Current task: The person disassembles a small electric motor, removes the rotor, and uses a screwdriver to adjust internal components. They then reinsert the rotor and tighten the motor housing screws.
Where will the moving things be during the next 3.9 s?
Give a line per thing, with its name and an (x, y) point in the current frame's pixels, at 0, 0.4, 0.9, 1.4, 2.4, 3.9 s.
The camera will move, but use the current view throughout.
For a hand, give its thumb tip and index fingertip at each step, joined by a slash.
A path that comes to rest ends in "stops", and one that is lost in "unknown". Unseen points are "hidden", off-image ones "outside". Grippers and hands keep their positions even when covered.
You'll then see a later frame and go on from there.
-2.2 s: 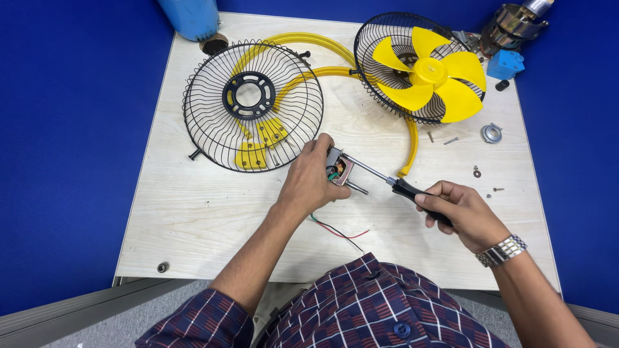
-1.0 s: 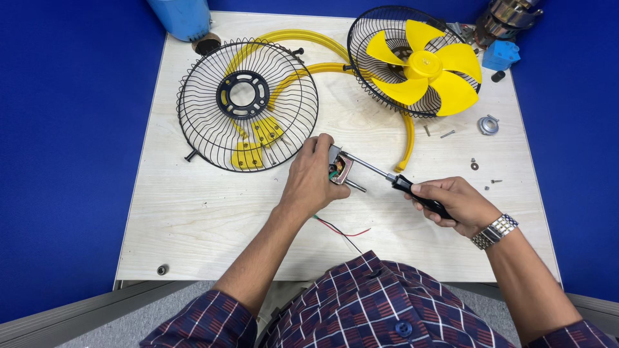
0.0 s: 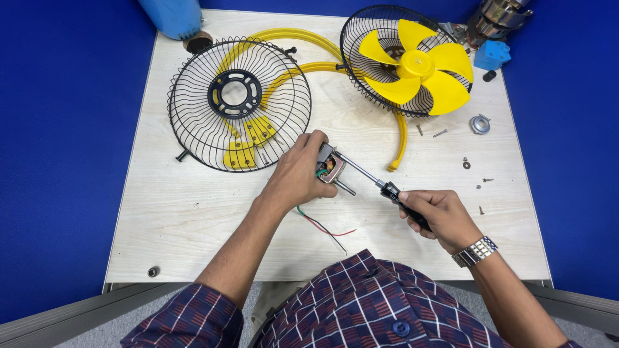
black-handled screwdriver: (387, 189) (390, 188) (390, 179) (388, 178) (391, 178) (379, 170)
left hand: (332, 198)/(325, 143) (332, 197)/(323, 143) (332, 196)/(323, 143) (332, 195)/(323, 142) (331, 190)/(312, 133) (331, 189)/(294, 154)
right hand: (404, 197)/(398, 209) (397, 207)/(402, 208) (404, 197)/(401, 191) (409, 189)/(402, 196) (405, 193)/(399, 201) (469, 179)/(476, 176)

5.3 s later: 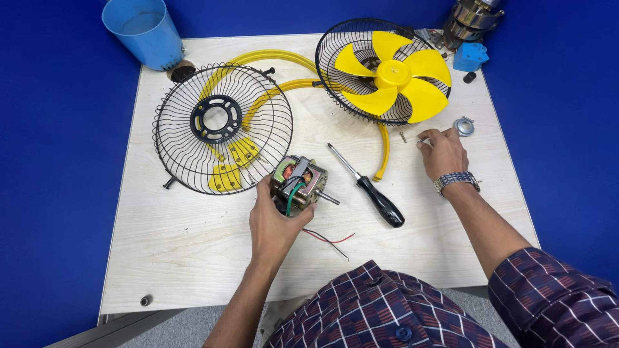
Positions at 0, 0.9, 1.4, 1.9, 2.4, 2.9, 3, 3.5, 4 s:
small electric motor with wires: (298, 183) (311, 167) (311, 178) (308, 180) (315, 180) (316, 183) (316, 184) (318, 189) (321, 198)
long silver screw: (425, 140) (342, 172) (348, 171) (354, 171) (359, 170) (335, 175) (332, 174) (330, 154) (333, 154)
left hand: (315, 207)/(274, 177) (324, 185)/(292, 161) (325, 195)/(290, 167) (325, 199)/(296, 169) (329, 194)/(305, 165) (334, 193)/(304, 169) (335, 193)/(303, 169) (329, 178)/(324, 169) (317, 165)/(315, 167)
right hand: (419, 146)/(421, 137) (361, 176)/(356, 177) (318, 181)/(320, 150) (334, 135)/(338, 148) (351, 151)/(357, 160) (350, 162)/(345, 171) (347, 160)/(342, 169) (350, 145)/(341, 152) (351, 148)/(347, 153)

